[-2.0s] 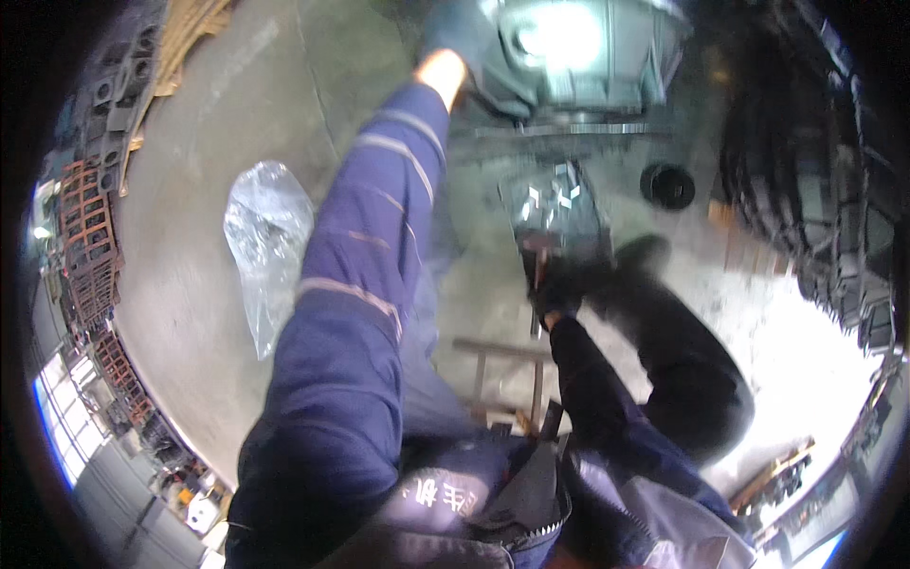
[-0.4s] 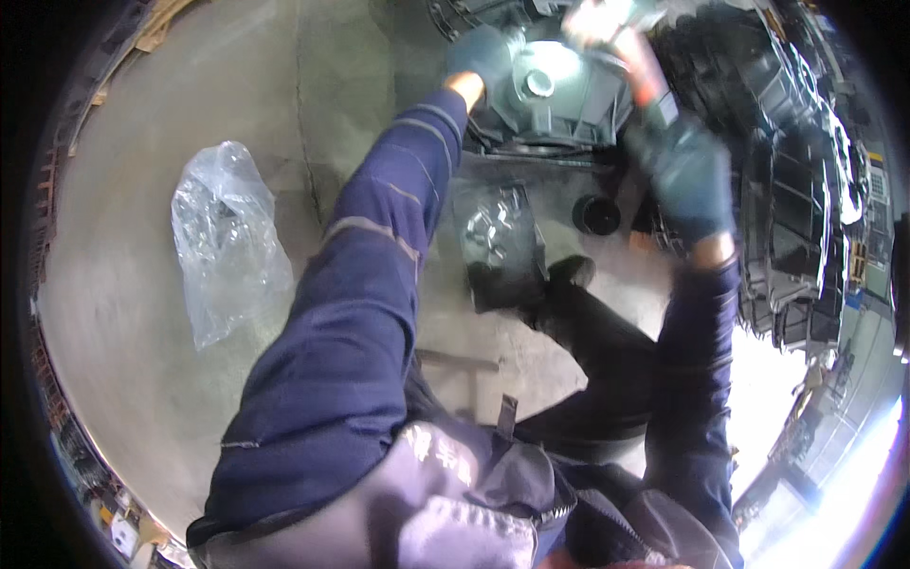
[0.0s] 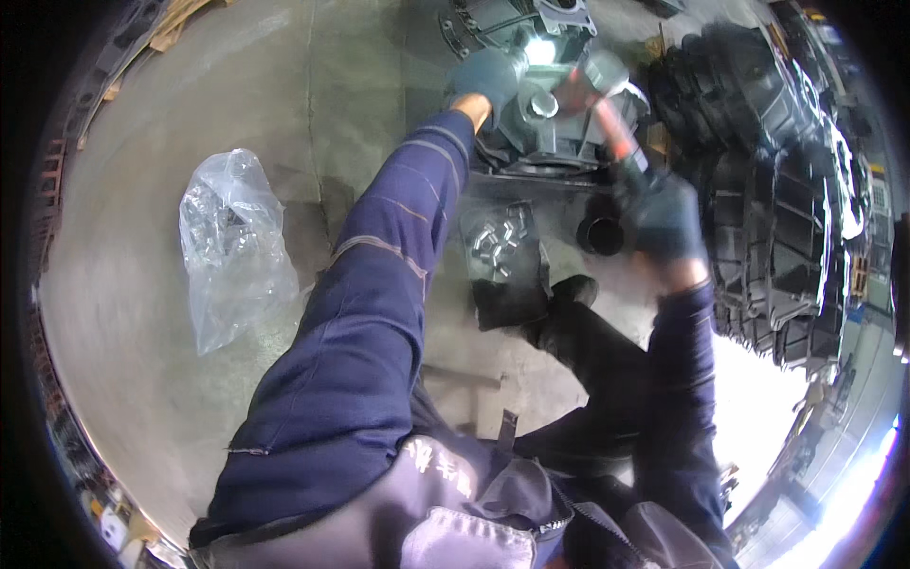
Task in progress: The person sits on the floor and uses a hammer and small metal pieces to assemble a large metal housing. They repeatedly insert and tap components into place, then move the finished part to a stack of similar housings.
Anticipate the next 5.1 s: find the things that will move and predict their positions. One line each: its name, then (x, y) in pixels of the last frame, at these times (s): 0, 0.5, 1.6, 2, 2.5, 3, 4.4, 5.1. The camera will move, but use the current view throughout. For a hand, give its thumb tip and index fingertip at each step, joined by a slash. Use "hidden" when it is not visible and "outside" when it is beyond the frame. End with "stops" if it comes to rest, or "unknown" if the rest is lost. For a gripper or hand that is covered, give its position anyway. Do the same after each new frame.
red-headed hammer with black grip: (614, 131) (605, 132) (633, 120) (597, 150) (608, 143) (693, 130) (583, 215) (626, 211)
left hand: (527, 56)/(508, 69) (530, 54)/(508, 69) (528, 52)/(510, 70) (533, 55)/(513, 73) (538, 61)/(516, 73) (537, 55)/(517, 69) (528, 59)/(508, 72) (486, 101)/(493, 68)
right hand: (621, 178)/(635, 173) (620, 177)/(632, 168) (653, 176)/(662, 173) (630, 170)/(636, 161) (640, 161)/(646, 150) (641, 161)/(650, 159) (555, 266)/(561, 267) (587, 264)/(592, 265)

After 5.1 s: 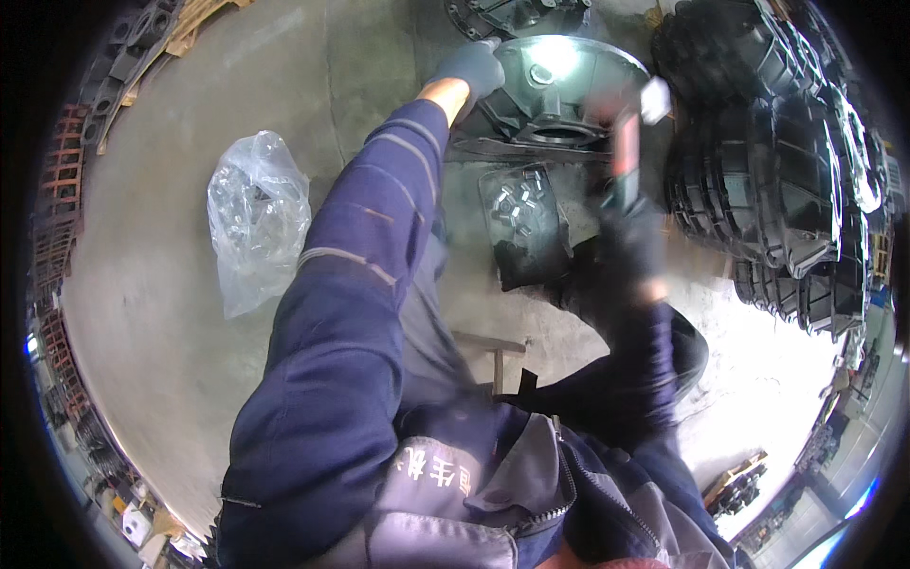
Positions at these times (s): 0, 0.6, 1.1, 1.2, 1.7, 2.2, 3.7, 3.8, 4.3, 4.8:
red-headed hammer with black grip: (626, 145) (586, 159) (547, 229) (542, 226) (516, 212) stops
large grey metal bell housing: (557, 92) (562, 89) (562, 90) (562, 90) (561, 87) (564, 91) (595, 89) (587, 84) (554, 109) (568, 97)
cylindrical steel bushing driver: (540, 74) (540, 74) (540, 74) (540, 74) (580, 121) (548, 147) hidden hidden hidden hidden
left hand: (490, 65)/(495, 38) (492, 72)/(503, 47) (480, 54)/(488, 41) (477, 50)/(484, 43) (485, 42)/(472, 53) (486, 50)/(483, 57) (548, 24)/(520, 40) (535, 14)/(517, 30) (511, 17)/(488, 33) (507, 20)/(483, 34)
right hand: (595, 200)/(601, 202) (564, 214)/(571, 217) (544, 225)/(561, 222) (556, 174)/(582, 165) (566, 117)/(578, 112) (546, 145)/(540, 142) (615, 138)/(576, 125) (607, 130)/(564, 123) (550, 213)/(547, 213) (521, 181)/(525, 186)

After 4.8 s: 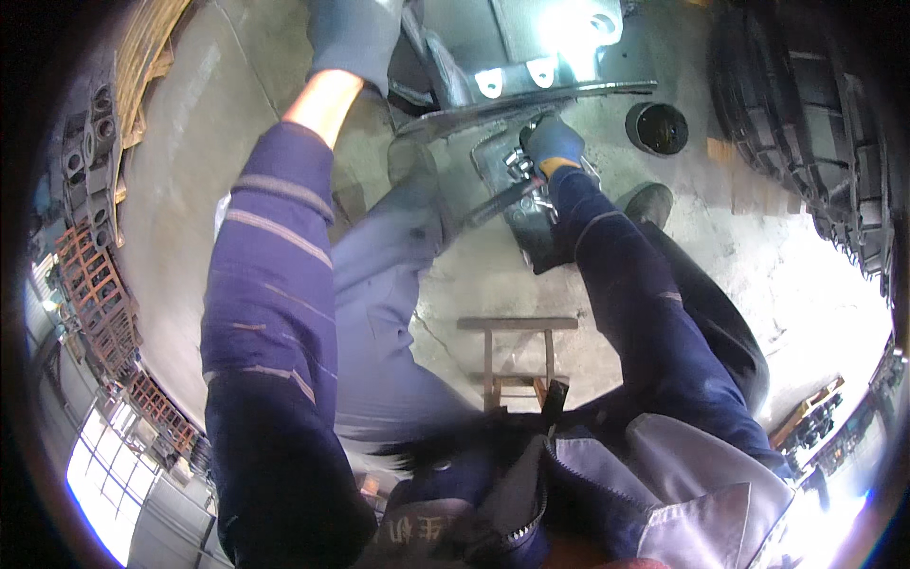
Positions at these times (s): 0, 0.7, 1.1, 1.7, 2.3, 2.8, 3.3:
large grey metal bell housing: (505, 50) (498, 69) stops
small brass-lined metal bushing: hidden hidden (744, 133) (724, 91) (760, 152) (777, 133) (728, 133)
left hand: outside outside (716, 185)/(797, 163) (721, 127)/(729, 70) (758, 189)/(823, 149) (742, 126)/(738, 64) (712, 126)/(729, 69)
right hand: (530, 131)/(538, 134) (618, 85)/(625, 74) (717, 168)/(703, 137) (760, 146)/(746, 96) (786, 171)/(747, 124) (756, 153)/(776, 105) (730, 153)/(754, 102)

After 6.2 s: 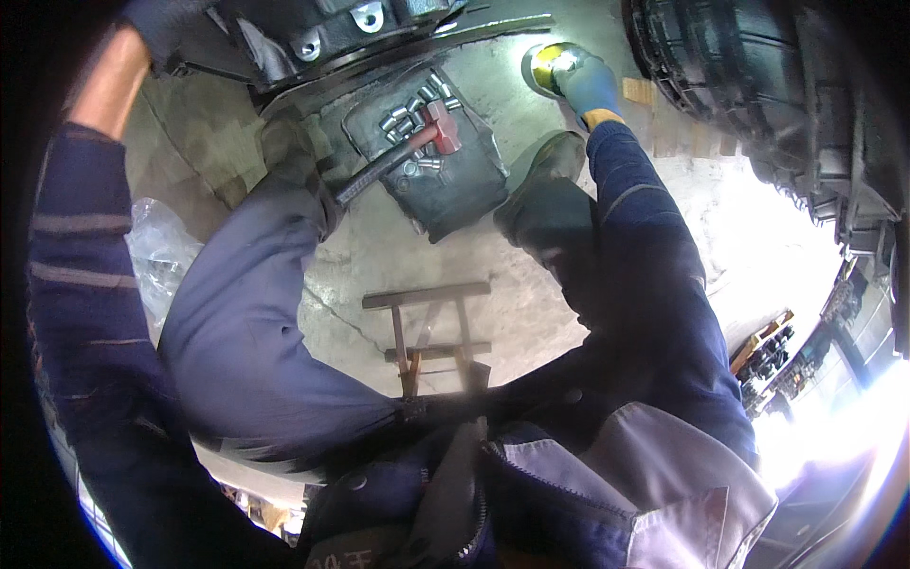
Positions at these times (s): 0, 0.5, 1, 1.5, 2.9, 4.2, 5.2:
red-headed hammer with black grip: (401, 152) (401, 152) (401, 152) (401, 152) (401, 152) outside (589, 43)
small brass-lined metal bushing: (552, 67) outside outside outside stops
right hand: (559, 62)/(569, 59) outside outside outside (460, 127)/(463, 123) (654, 86)/(692, 50) (557, 109)/(576, 84)

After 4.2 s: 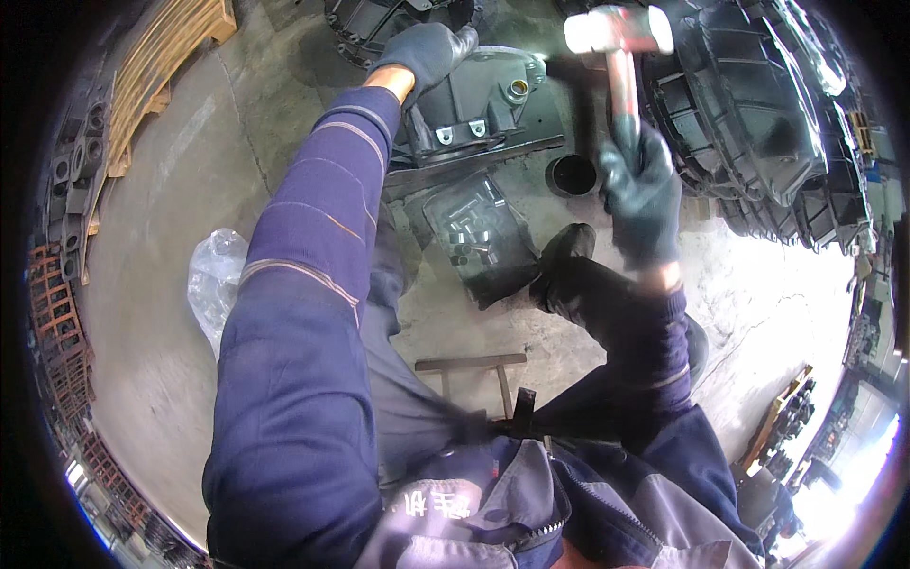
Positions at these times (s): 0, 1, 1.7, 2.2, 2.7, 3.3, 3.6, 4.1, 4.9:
red-headed hammer with black grip: (623, 88) (581, 143) (498, 255) (458, 238) (458, 238) (458, 238) (458, 238) (482, 241) (603, 95)
large grey metal bell housing: (462, 102) (457, 109) (440, 140) (442, 133) (461, 104) (452, 117) (448, 131) (460, 105) (470, 105)
cylindrical steel bushing driver: hidden hidden hidden (479, 244) (536, 156) (511, 83) (516, 86) (526, 90) (526, 90)
left hand: (473, 35)/(442, 53) (478, 28)/(453, 43) (466, 25)/(445, 35) (469, 29)/(444, 49) (473, 35)/(441, 55) (474, 30)/(452, 47) (477, 31)/(450, 49) (471, 37)/(441, 55) (473, 33)/(448, 49)
right hand: (601, 147)/(620, 130) (570, 184)/(579, 171) (492, 271)/(487, 271) (487, 252)/(489, 247) (545, 166)/(543, 168) (513, 77)/(532, 64) (481, 219)/(495, 226) (463, 259)/(462, 249) (614, 152)/(631, 145)

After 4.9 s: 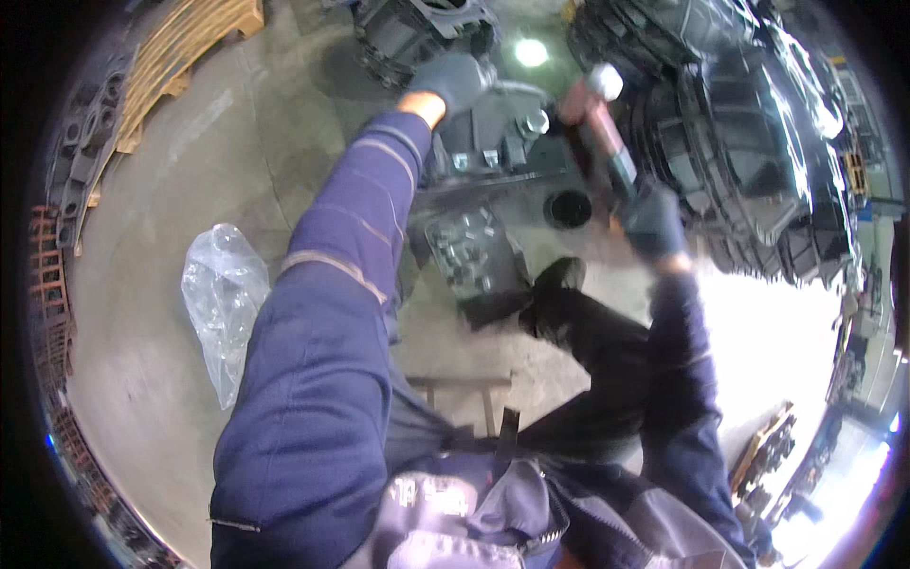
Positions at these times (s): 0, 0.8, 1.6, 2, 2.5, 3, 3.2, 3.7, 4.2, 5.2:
red-headed hammer with black grip: (607, 135) (814, 86) (582, 149) (680, 109) (782, 120) (807, 95) (583, 160) (576, 164) (652, 117) (486, 280)
right hand: (613, 189)/(628, 183) (709, 99)/(702, 97) (603, 194)/(613, 189) (626, 159)/(636, 161) (671, 134)/(674, 127) (702, 106)/(702, 99) (597, 207)/(608, 204) (586, 201)/(600, 196) (621, 171)/(623, 177) (538, 152)/(558, 135)

